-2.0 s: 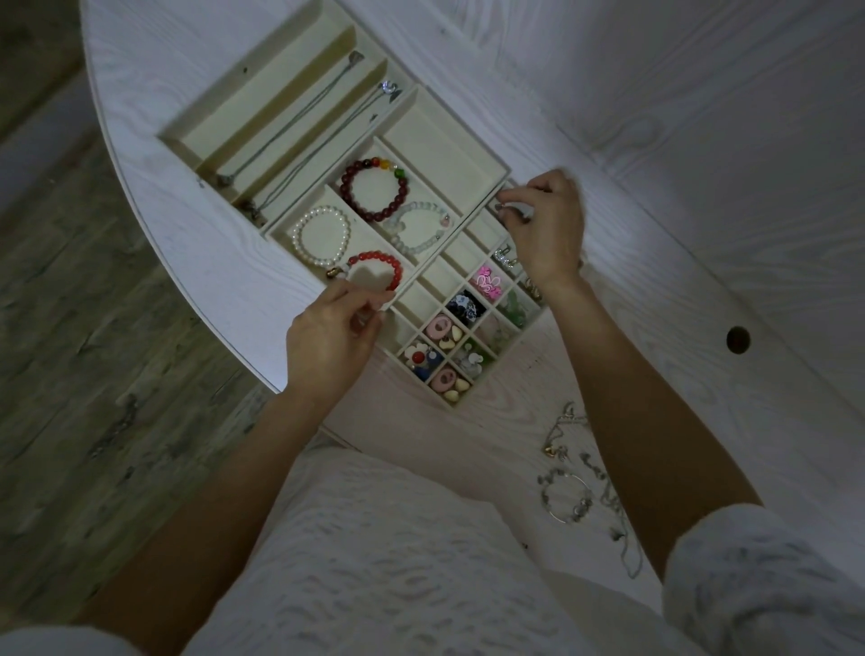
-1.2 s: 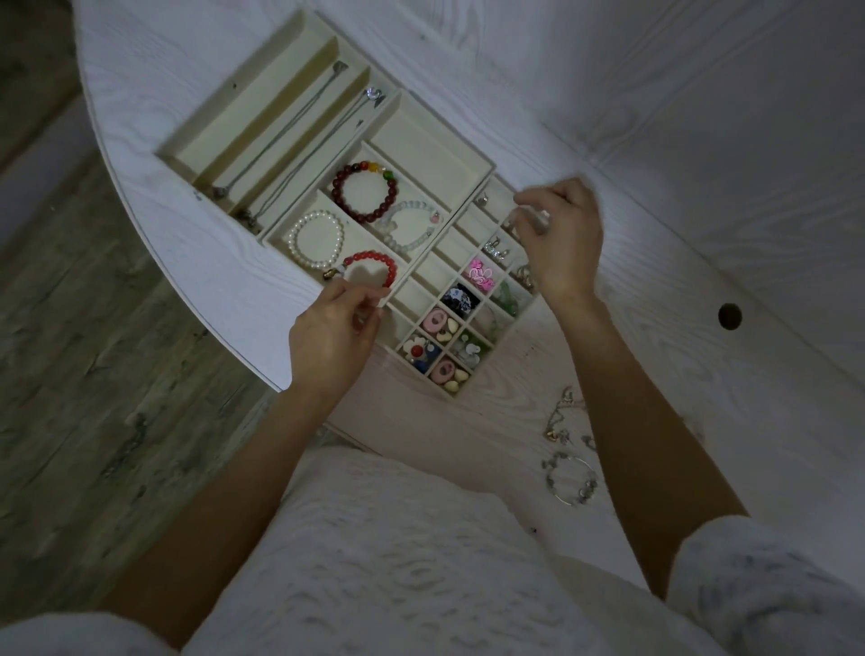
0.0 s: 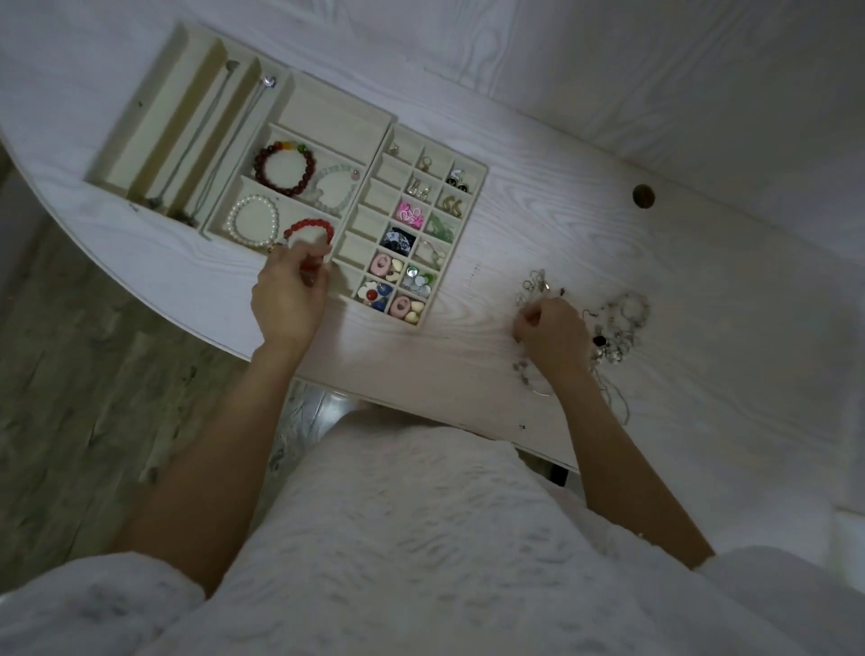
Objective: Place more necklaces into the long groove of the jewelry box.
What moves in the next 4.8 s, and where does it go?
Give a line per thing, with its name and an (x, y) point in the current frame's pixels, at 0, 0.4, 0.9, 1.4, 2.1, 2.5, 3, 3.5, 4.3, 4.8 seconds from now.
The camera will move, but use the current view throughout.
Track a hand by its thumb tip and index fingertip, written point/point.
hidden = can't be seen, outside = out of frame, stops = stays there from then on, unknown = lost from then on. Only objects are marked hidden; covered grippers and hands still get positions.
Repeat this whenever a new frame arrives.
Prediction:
thin silver chain necklace: (530, 308) (585, 311) (647, 285) (612, 302) (508, 272) (280, 206) (171, 113) (195, 130) (206, 134) (201, 135)
left hand: (326, 265)/(323, 250) (334, 259)/(331, 243) (611, 291)/(632, 278) (539, 293)/(539, 293) (393, 266)/(413, 291) (185, 256)/(191, 261) (127, 191)/(122, 199) (152, 204)/(141, 196) (154, 220)/(144, 213) (151, 168)/(148, 177)
right hand: (522, 315)/(520, 322) (581, 286)/(580, 292) (651, 265)/(649, 256) (650, 307)/(651, 301) (589, 246)/(597, 248) (374, 161)/(368, 152) (234, 35)/(221, 29) (234, 66)/(241, 64) (232, 36)/(237, 49) (234, 27)/(235, 38)

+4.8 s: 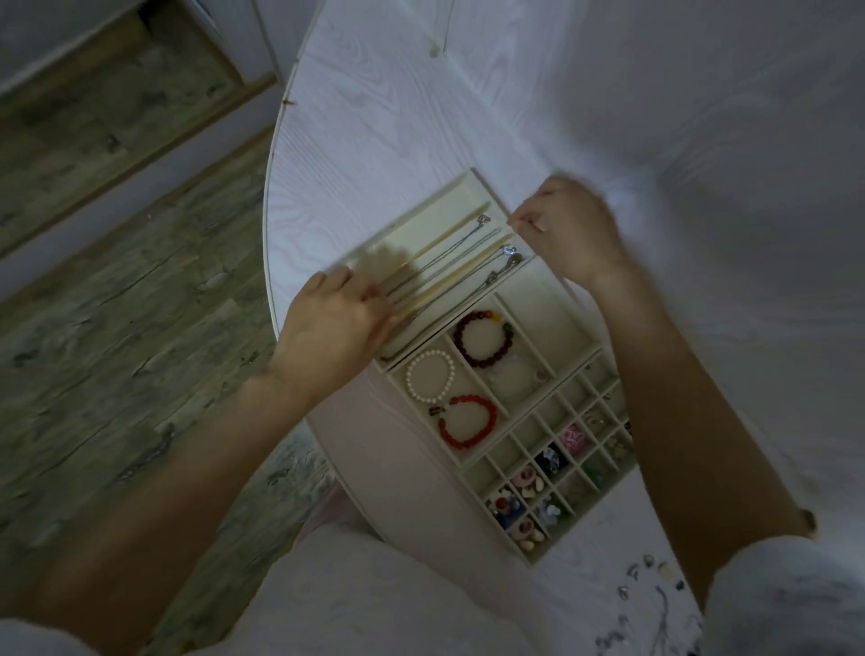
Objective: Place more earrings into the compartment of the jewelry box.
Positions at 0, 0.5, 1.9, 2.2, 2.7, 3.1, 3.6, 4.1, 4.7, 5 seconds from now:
gold hoop earring: (647, 560) hidden (654, 522) (646, 409) (655, 402) (623, 403) (621, 407) stops
left hand: (384, 313)/(374, 313) (554, 528)/(550, 493) (583, 514)/(590, 485) (505, 425)/(508, 398) (507, 425)/(518, 404) (509, 425)/(517, 404) (508, 426)/(516, 403) (508, 426)/(517, 403) (508, 424)/(515, 403) (508, 432)/(523, 410)
right hand: (520, 219)/(511, 220) (677, 590)/(675, 568) (657, 514)/(662, 516) (645, 410)/(647, 401) (669, 413)/(658, 404) (646, 420)/(634, 413) (636, 422)/(625, 410) (639, 425)/(627, 410) (632, 427)/(622, 410) (681, 523)/(693, 512)

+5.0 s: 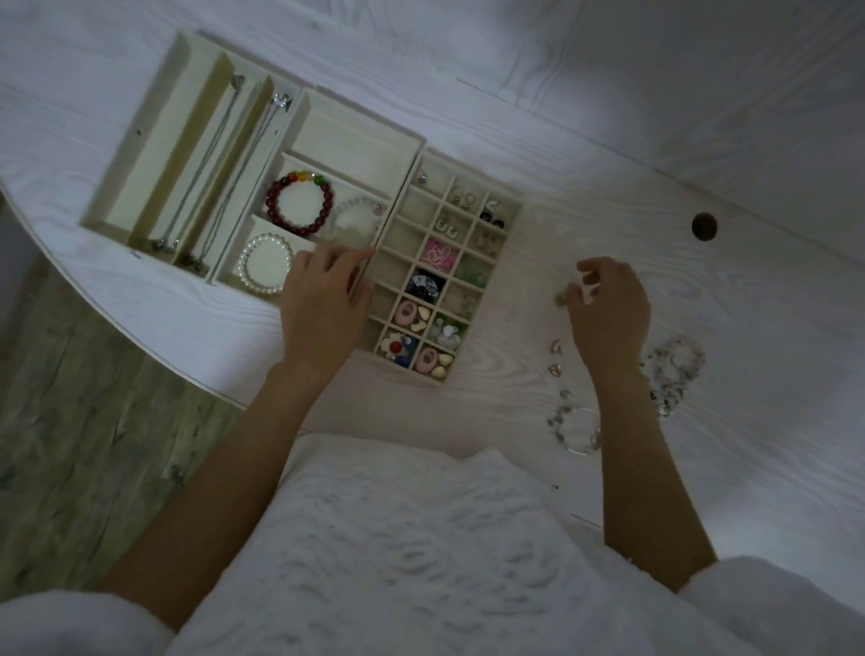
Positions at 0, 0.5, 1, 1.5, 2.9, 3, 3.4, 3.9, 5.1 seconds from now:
round black earring: (562, 298) (554, 288) (513, 248) (421, 203) (418, 207) (417, 213) (419, 215) (418, 211) (412, 212)
right hand: (573, 279)/(581, 264) (552, 284)/(556, 277) (520, 248)/(517, 235) (428, 199)/(423, 187) (413, 201)/(415, 200) (421, 201)/(418, 193) (434, 201)/(422, 202) (420, 208)/(418, 210) (409, 198)/(414, 196)

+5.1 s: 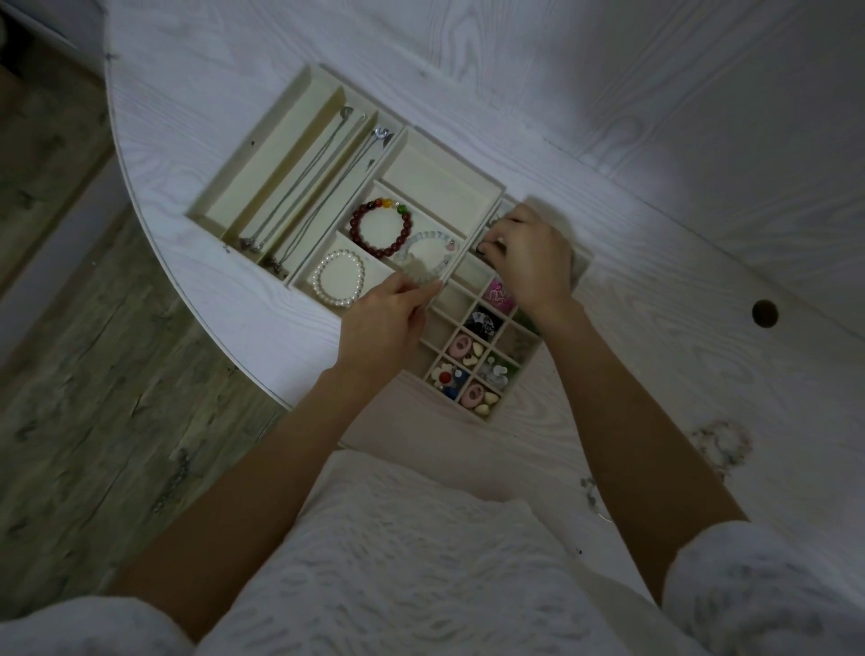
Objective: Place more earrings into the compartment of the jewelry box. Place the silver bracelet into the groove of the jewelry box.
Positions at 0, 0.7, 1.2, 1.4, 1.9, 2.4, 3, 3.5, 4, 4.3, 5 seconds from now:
silver heart earring: (600, 408) (600, 408) (600, 408) (600, 408) (594, 391) (583, 310) (575, 255) (572, 265) stops
silver charm bracelet: (595, 498) (595, 498) (595, 498) (595, 498) (595, 498) (595, 498) (595, 498) (595, 498) (595, 498) (595, 498) (669, 472)
left hand: (419, 309)/(438, 284) (481, 345)/(476, 313) (507, 385)/(526, 354) (508, 386)/(526, 354) (508, 387)/(529, 357) (431, 321)/(429, 290) (431, 298)/(444, 272) (431, 296)/(445, 269) (429, 297)/(445, 270) (506, 341)/(503, 313) (517, 379)/(533, 346)
right hand: (483, 239)/(487, 237) (610, 328)/(612, 309) (618, 435)/(627, 426) (618, 429)/(625, 416) (603, 397)/(595, 388) (583, 320)/(583, 306) (584, 253)/(581, 251) (598, 276)/(587, 264) (597, 279)/(590, 274) (645, 355)/(639, 332) (656, 463)/(653, 470)

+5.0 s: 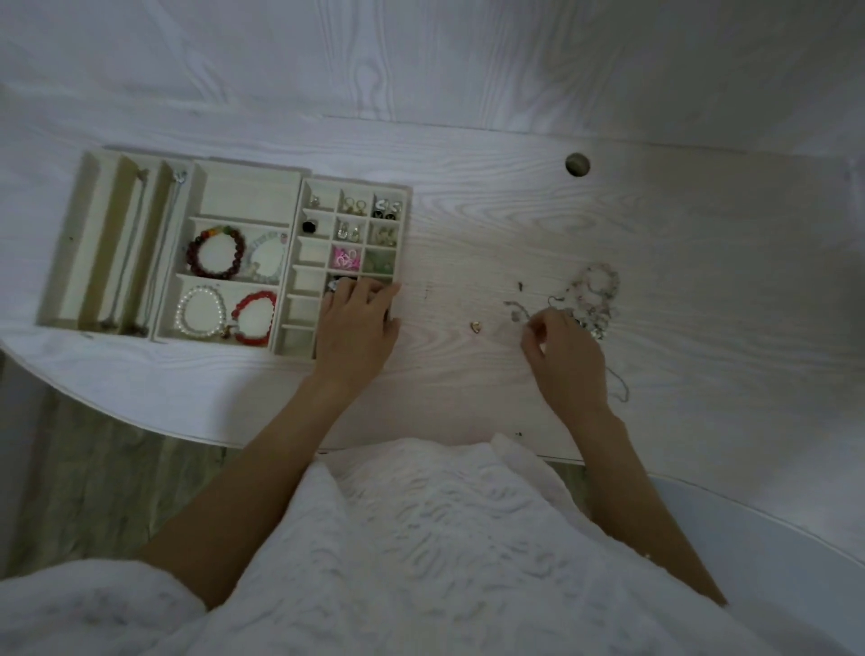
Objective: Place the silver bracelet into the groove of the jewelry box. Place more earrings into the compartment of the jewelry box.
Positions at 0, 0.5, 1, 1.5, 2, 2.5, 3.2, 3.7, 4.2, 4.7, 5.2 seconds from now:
silver charm bracelet: (527, 325) (404, 304) (223, 192) (226, 196) stops
tiny dark metal earring: (520, 285) (520, 285) (520, 285) (520, 285) (520, 285) (522, 283) (525, 279) (465, 256) (376, 202) (329, 237) (314, 239)
left hand: (392, 320)/(390, 286) (379, 307)/(387, 283) (204, 187)/(205, 170) (200, 210)/(205, 221) (200, 209)/(200, 226) (349, 283)/(344, 255) (385, 323)/(389, 289) (330, 290)/(320, 268) (285, 301)/(280, 286) (281, 297)/(276, 283) (280, 296)/(274, 281)
right hand: (529, 326)/(532, 334) (405, 266)/(405, 270) (245, 174)/(235, 174) (258, 207)/(232, 189) (244, 204)/(251, 196) (453, 281)/(448, 269) (527, 292)/(531, 287) (470, 259)/(465, 259) (377, 199)/(370, 197) (327, 236)/(320, 230) (311, 236)/(311, 231)

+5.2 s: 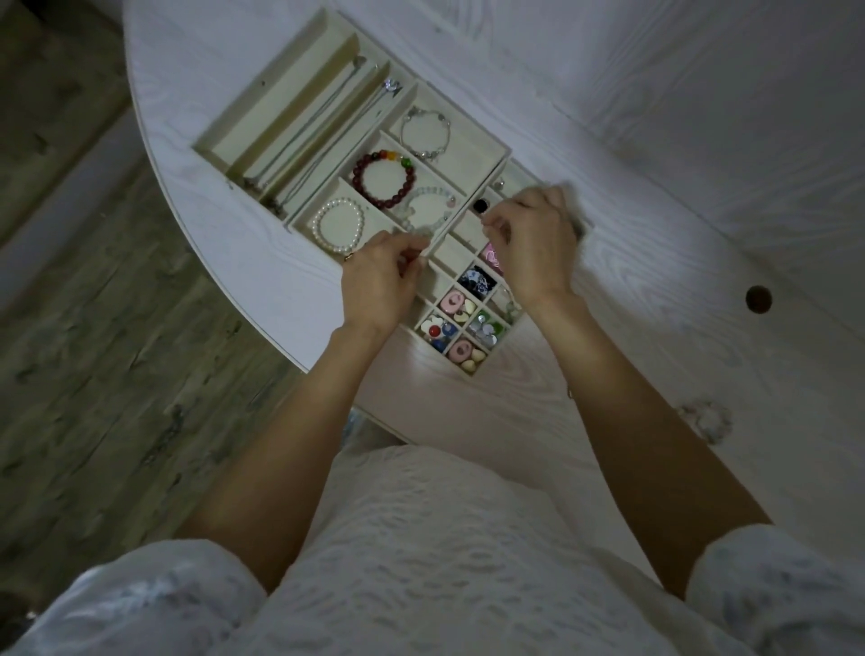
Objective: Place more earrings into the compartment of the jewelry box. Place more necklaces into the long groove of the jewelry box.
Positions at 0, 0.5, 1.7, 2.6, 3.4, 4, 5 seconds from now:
tiny dark metal earring: (485, 223) (458, 231) (461, 232) (461, 232) (461, 232) (461, 232) hidden
silver pendant necklace: hidden hidden hidden (702, 467) outside (421, 232) (246, 77)
left hand: (420, 256)/(421, 238) (422, 255)/(423, 239) (502, 343)/(497, 316) (481, 353)/(512, 323) (714, 392)/(727, 394) (349, 273)/(347, 270) (205, 155)/(206, 146)
right hand: (486, 220)/(487, 214) (457, 227)/(460, 224) (606, 368)/(608, 359) (686, 396)/(688, 404) (860, 342)/outside (494, 192)/(500, 190) (320, 24)/(324, 32)

